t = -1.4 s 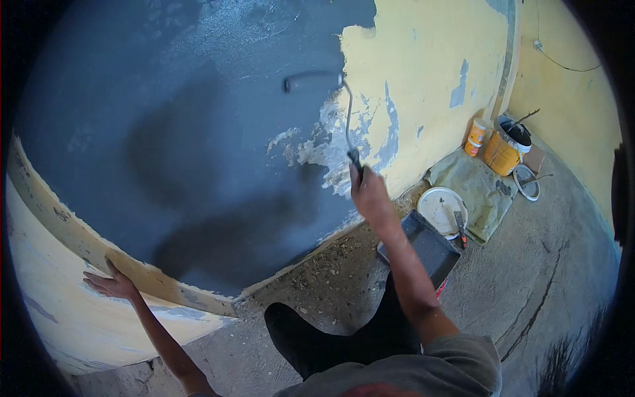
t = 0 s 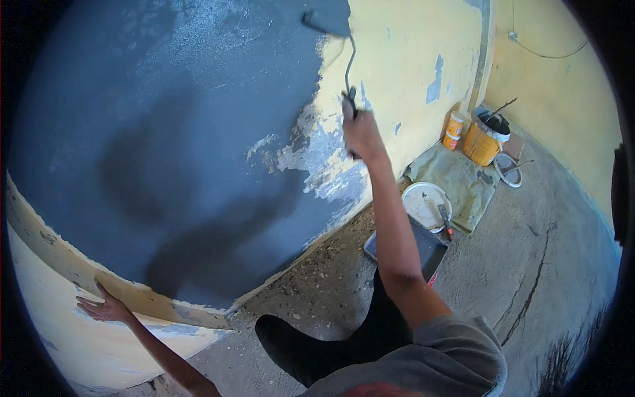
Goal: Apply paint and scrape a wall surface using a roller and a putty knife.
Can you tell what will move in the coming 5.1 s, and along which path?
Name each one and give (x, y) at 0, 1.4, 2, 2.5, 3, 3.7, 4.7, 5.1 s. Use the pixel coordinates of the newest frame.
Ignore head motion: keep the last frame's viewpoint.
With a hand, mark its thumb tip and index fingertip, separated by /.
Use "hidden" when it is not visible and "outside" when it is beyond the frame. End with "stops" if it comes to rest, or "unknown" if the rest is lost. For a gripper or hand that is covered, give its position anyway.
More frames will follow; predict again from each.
paint roller: (352, 56) (318, 52) (294, 65) (303, 101) (302, 113) (290, 153) (288, 190) (284, 181)
right hand: (343, 108)/(345, 130) (331, 107)/(342, 120) (304, 126)/(317, 141) (312, 171)/(322, 177) (310, 187)/(318, 191) (309, 218)/(312, 231) (287, 245)/(296, 264) (278, 241)/(286, 263)

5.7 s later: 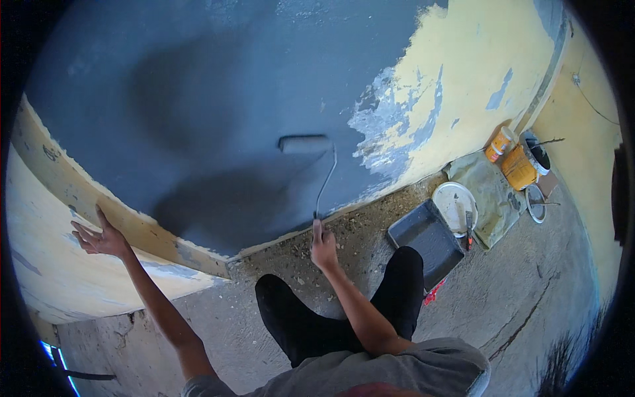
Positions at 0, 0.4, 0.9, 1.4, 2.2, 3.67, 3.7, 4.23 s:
paint roller: (332, 167) (353, 114) (359, 103) (354, 116) (343, 181) (448, 270) stops
putty knife with orange and black handle: (469, 228) (469, 228) (469, 228) (469, 228) (469, 228) (469, 228) (470, 225) (452, 197)
left hand: (97, 207)/(75, 221) (96, 207)/(75, 222) (97, 207)/(75, 220) (97, 207)/(74, 220) (96, 207)/(74, 222) (80, 207)/(60, 220) (79, 209)/(59, 224) (90, 209)/(68, 228)
right hand: (315, 215)/(317, 233) (337, 181)/(339, 208) (341, 172)/(340, 201) (338, 184)/(337, 211) (336, 234)/(336, 249) (469, 240)/(474, 244) (469, 238)/(473, 242) (449, 219)/(451, 220)

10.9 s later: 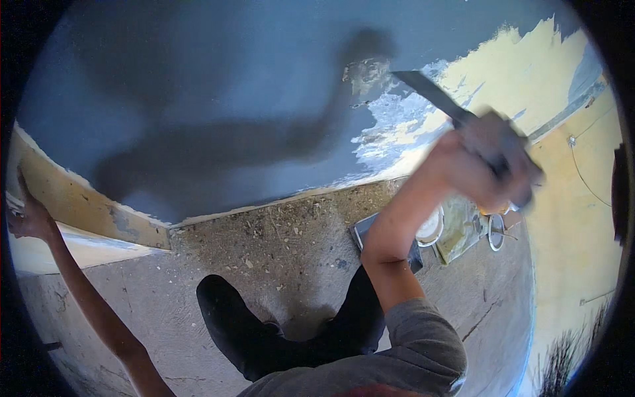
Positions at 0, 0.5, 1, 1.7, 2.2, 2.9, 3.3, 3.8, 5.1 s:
putty knife with orange and black handle: (458, 114) (414, 98) (399, 107) (414, 130) (388, 149) (395, 251) (333, 227) (384, 135) (376, 121)
right hand: (504, 139)/(490, 132) (455, 92)/(445, 91) (454, 109)/(441, 110) (460, 138)/(455, 133) (424, 145)/(423, 153) (416, 250)/(411, 249) (334, 249)/(327, 241) (391, 152)/(385, 174) (384, 137)/(391, 152)

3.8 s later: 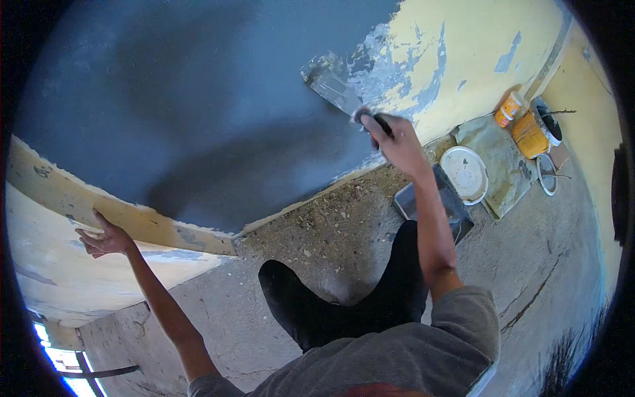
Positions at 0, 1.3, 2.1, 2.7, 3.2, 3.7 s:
putty knife with orange and black handle: (355, 107) (340, 100) (360, 120) (343, 103) (374, 88) (399, 178)
right hand: (363, 118)/(372, 138) (349, 110)/(365, 119) (373, 133)/(383, 137) (352, 111)/(367, 117) (386, 96)/(400, 104) (396, 164)/(402, 174)

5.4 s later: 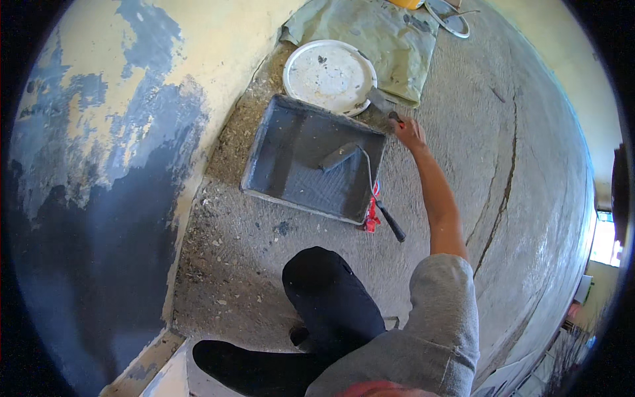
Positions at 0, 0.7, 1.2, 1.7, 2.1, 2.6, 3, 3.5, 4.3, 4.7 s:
paint roller: (369, 171) (369, 171) (370, 166) (104, 108) (91, 205) (77, 227) (72, 209) (61, 185) (110, 249) (35, 231)
putty knife with orange and black handle: (387, 109) (401, 148) stops
right hand: (393, 121)/(399, 123) (423, 168)/(426, 168) (388, 213)/(393, 217) (181, 248)/(187, 233) (149, 293)/(163, 285) (143, 319)/(160, 313) (129, 308)/(147, 296) (121, 296)/(139, 287) (175, 304)/(192, 290) (107, 320)/(118, 307)

